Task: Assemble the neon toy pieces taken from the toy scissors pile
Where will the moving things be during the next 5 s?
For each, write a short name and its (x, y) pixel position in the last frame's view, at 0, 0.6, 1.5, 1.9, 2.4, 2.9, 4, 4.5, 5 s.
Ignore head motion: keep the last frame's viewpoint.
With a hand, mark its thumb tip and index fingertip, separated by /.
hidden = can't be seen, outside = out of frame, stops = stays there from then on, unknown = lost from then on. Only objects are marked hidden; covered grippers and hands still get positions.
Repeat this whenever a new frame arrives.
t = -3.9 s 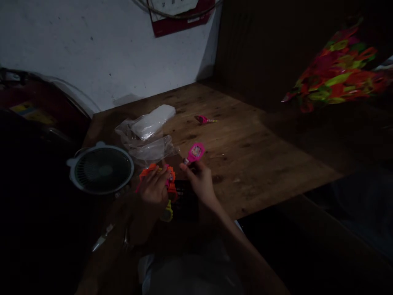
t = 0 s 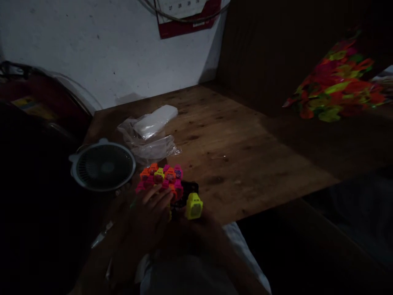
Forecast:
yellow toy watch: (194, 206) (175, 205) (171, 209) hidden hidden hidden hidden hidden hidden
yellow toy watch: hidden hidden (240, 130) (240, 130) (273, 118) (240, 137) hidden hidden hidden
orange toy watch: hidden hidden hidden hidden hidden hidden (315, 129) (276, 142) (246, 152)
left hand: (166, 209)/(173, 194) (166, 200)/(172, 187) (164, 207)/(173, 196) (166, 205)/(171, 191) (176, 196)/(184, 179) (175, 195)/(174, 177) (179, 209)/(184, 197) (179, 204)/(185, 198) (178, 206)/(184, 198)
right hand: (183, 214)/(183, 208) (176, 211)/(172, 210) (170, 215)/(166, 215) (166, 223)/(162, 224) (256, 126)/(267, 125) (223, 151)/(222, 148) (182, 223)/(172, 217) (293, 132)/(294, 123) (253, 151)/(244, 145)

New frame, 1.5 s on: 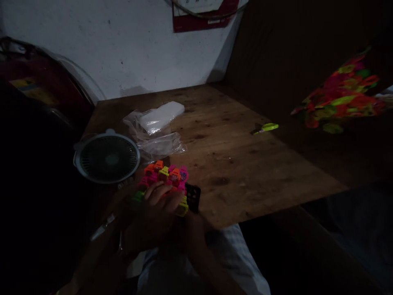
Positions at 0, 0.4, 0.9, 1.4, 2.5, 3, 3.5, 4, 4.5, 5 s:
black display card with neon toy watches: (167, 192) (166, 193) (178, 186) (176, 191) (172, 193) (172, 188) (170, 192) (176, 194) (175, 192) (169, 194)
yellow toy watch: (182, 206) hidden hidden hidden hidden hidden hidden (189, 211) hidden hidden
yellow toy watch: (269, 127) (269, 127) (290, 122) (259, 139) hidden hidden hidden (183, 218) stops
orange toy watch: hidden hidden hidden hidden (334, 136) (290, 147) (257, 155) (226, 175) (195, 196) (192, 197)
left hand: (173, 204)/(183, 193) (176, 202)/(181, 188) (185, 193)/(197, 176) (184, 193)/(184, 174) (187, 207)/(193, 195) (188, 201)/(194, 196) (185, 203)/(192, 196) (178, 201)/(186, 193) (186, 205)/(188, 186) (178, 212)/(182, 201)
right hand: (174, 212)/(170, 212) (169, 219)/(165, 221) (266, 130)/(276, 129) (232, 152)/(230, 148) (186, 221)/(176, 214) (302, 138)/(303, 130) (260, 155)/(250, 148) (210, 185)/(205, 178) (185, 201)/(179, 200) (183, 199)/(177, 196)

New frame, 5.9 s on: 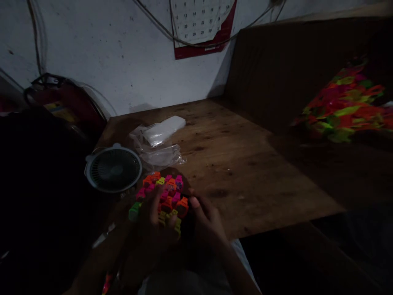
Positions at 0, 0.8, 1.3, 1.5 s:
yellow toy watch: hidden (313, 159) (238, 167) (205, 171)
left hand: (173, 211)/(164, 188) (172, 216)/(184, 204) (171, 212)/(180, 197) (171, 212)/(182, 196)
right hand: (194, 198)/(189, 191) (235, 168)/(234, 166) unknown

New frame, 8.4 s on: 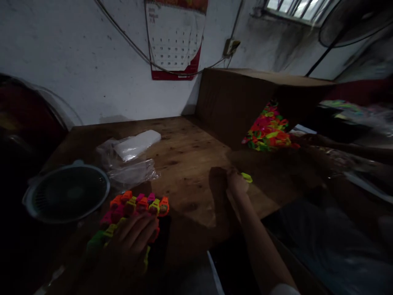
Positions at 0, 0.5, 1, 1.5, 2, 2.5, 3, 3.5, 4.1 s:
black display card with neon toy watches: (132, 230) (138, 225) (135, 223) (136, 224) (135, 224) (134, 223) (132, 221) (136, 216) (137, 215)
yellow toy watch: (246, 177) (179, 219) (170, 227) (162, 225) (164, 225) (163, 219) (162, 213) (161, 207) (161, 207)
yellow toy watch: hidden hidden hidden hidden hidden (237, 169) (215, 188) (182, 215) (161, 219)
left hand: (148, 239)/(158, 220) (147, 260)/(158, 215) (148, 233)/(159, 219) (145, 235)/(156, 212) (147, 240)/(167, 217) (154, 228)/(168, 215) (150, 228)/(166, 210) (141, 222)/(152, 207) (143, 226)/(153, 206)
right hand: (231, 173)/(233, 175) (166, 228)/(166, 224) (159, 231)/(156, 229) (155, 233)/(150, 226) (151, 232)/(144, 224) (148, 227)/(145, 209) unknown

